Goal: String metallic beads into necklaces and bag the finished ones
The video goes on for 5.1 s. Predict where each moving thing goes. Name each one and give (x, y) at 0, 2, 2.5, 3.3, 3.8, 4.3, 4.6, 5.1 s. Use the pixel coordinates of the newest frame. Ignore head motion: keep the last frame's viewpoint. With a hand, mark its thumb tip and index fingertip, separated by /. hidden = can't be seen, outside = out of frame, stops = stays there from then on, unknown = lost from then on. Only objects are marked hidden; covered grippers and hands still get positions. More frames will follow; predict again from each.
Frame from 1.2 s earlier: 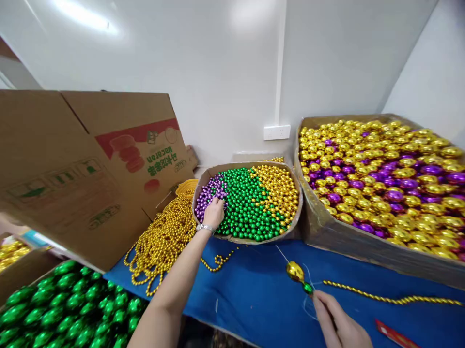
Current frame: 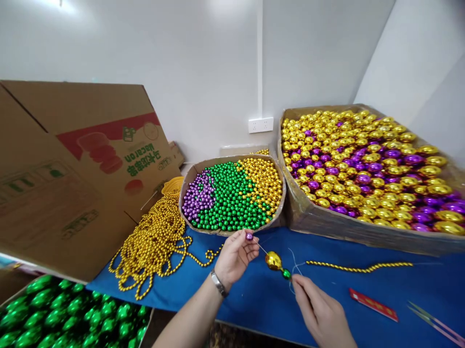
long threading needle: (264, 249) hidden hidden (247, 288) (264, 291) (270, 295) (273, 299) (266, 265)
medium gold bead: (273, 260) hidden hidden (289, 241) stops
small green bead: (286, 275) hidden hidden (297, 238) stops
small purple bead: (249, 236) hidden hidden (282, 248) stops
large green bead: hidden hidden hidden (219, 272) (244, 277) (251, 281) (256, 284) (283, 280)
left hand: (246, 231)/(252, 232) (84, 331)/(88, 325) outside/(88, 341) (222, 290)/(215, 257) (247, 296)/(237, 253) (259, 305)/(243, 259) (266, 313)/(249, 264) (253, 220)/(255, 214)

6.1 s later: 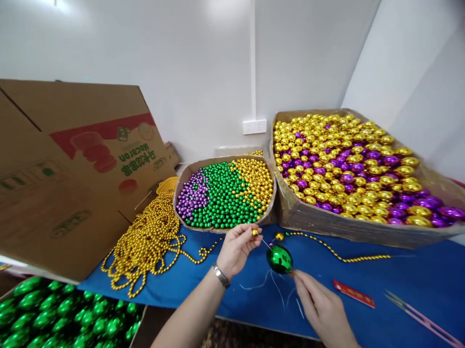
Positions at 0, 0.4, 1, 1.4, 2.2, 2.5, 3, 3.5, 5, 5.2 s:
long threading needle: (267, 245) (269, 248) (293, 237) (312, 228) (280, 241) (271, 240) (267, 248) (274, 256) (261, 246) (261, 245)
large green bead: (279, 259) (281, 261) (292, 266) (297, 261) stops
medium purple bead: hidden hidden hidden hidden (246, 210) (244, 215) (246, 225) (260, 243) (273, 259) (273, 258)
left hand: (253, 229)/(257, 227) (263, 237)/(263, 232) (314, 237)/(314, 239) (309, 186)/(310, 178) (250, 214)/(250, 204) (248, 218)/(247, 206) (246, 226)/(248, 217) (268, 251)/(263, 234) (244, 227)/(245, 224) (245, 228)/(246, 226)
right hand: (299, 284)/(290, 273) (302, 283)/(294, 272) (310, 257)/(300, 246) (320, 250)/(306, 245) (298, 264)/(288, 257) (292, 263)/(282, 255) (288, 271)/(279, 260) (286, 270)/(277, 264) (289, 274)/(279, 265) (289, 274)/(280, 265)

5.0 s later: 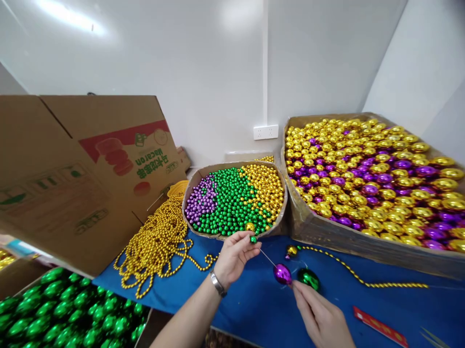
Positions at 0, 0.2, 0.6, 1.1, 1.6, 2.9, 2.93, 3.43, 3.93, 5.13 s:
long threading needle: (269, 259) (269, 258) (271, 249) (268, 253) (266, 255) (267, 264) (267, 264) (263, 248) (259, 253) (274, 284)
medium purple bead: (283, 275) (282, 274) (289, 272) (285, 275) (286, 276) (281, 279) (281, 279) (287, 284) (287, 289) (282, 295)
medium gold bead: (250, 228) (250, 228) (249, 227) (252, 233) (251, 242) (258, 254) (258, 254) (271, 259) (268, 264) (268, 276)
small green bead: (253, 240) (255, 242) (279, 259) (275, 263) (275, 264) (271, 268) (271, 268) (279, 273) (278, 277) (275, 286)
left hand: (251, 237)/(252, 234) (253, 239)/(253, 236) (256, 232)/(254, 220) (249, 230)/(252, 223) (251, 239)/(255, 232) (261, 254)/(260, 244) (262, 256)/(260, 244) (249, 243)/(250, 228) (209, 220)/(211, 217) (259, 259)/(260, 261)
right hand: (300, 294)/(289, 283) (300, 294)/(290, 283) (302, 294)/(293, 283) (301, 296)/(291, 285) (302, 297)/(292, 286) (296, 295)/(288, 287) (297, 296)/(288, 287) (297, 290)/(290, 275) (296, 293)/(290, 278) (291, 301)/(285, 285)

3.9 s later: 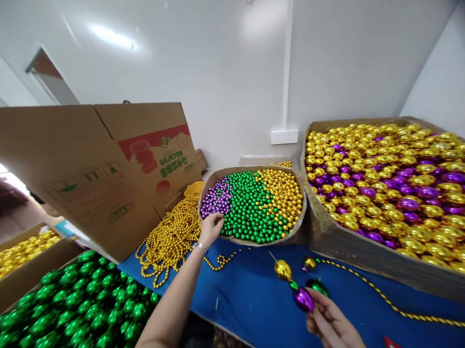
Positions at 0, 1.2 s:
long threading needle: (274, 258) (288, 293)
medium gold bead: (283, 271) (282, 283)
small green bead: (294, 286) (290, 296)
left hand: (224, 220)/(226, 218) (274, 264)/(275, 266)
right hand: (314, 305)/(307, 289) (307, 314)/(301, 297)

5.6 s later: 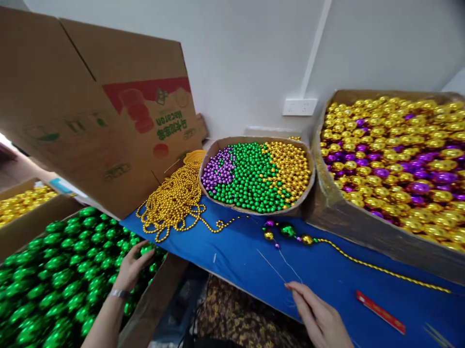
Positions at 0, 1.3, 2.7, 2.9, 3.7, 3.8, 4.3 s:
long threading needle: (272, 267) (277, 272) hidden (295, 240) (299, 238) (300, 241) hidden
large green bead: hidden (256, 254) hidden (304, 257) (306, 255) (301, 254) (310, 266)
small gold bead: hidden hidden hidden hidden (297, 227) (302, 237) hidden

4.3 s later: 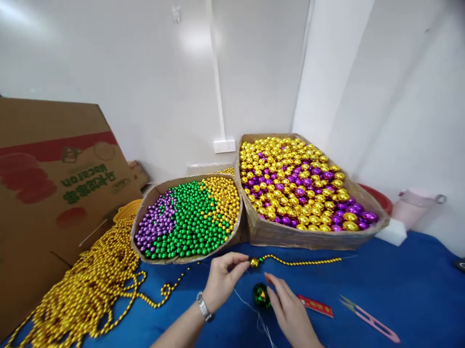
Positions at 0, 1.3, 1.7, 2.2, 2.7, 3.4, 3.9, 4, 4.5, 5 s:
long threading needle: hidden (270, 255) (265, 265) (239, 269) (227, 281) (236, 292) (231, 267) (232, 267) (230, 269) (229, 276)
large green bead: (262, 295) (260, 305) stops
medium purple bead: hidden hidden (230, 196) (207, 237) (204, 254) (220, 279) (243, 284) (244, 282) (242, 285) (241, 288)
small green bead: hidden hidden hidden hidden hidden hidden hidden hidden (214, 253) (217, 265)
left hand: (249, 263)/(250, 260) (282, 216)/(284, 209) (236, 199)/(235, 190) (210, 241)/(208, 226) (201, 251)/(205, 245) (222, 285)/(222, 267) (218, 232)/(221, 233) (219, 233)/(222, 232) (212, 250)/(215, 248) (218, 266)/(221, 259)
right hand: (269, 289)/(263, 275) (275, 277)/(266, 273) (270, 288)/(261, 283) (254, 299)/(247, 291) (249, 309)/(239, 300) (248, 310)/(240, 301) (254, 303)/(248, 294) (255, 302)/(249, 293) (254, 304)/(246, 295) (253, 307)/(247, 295)

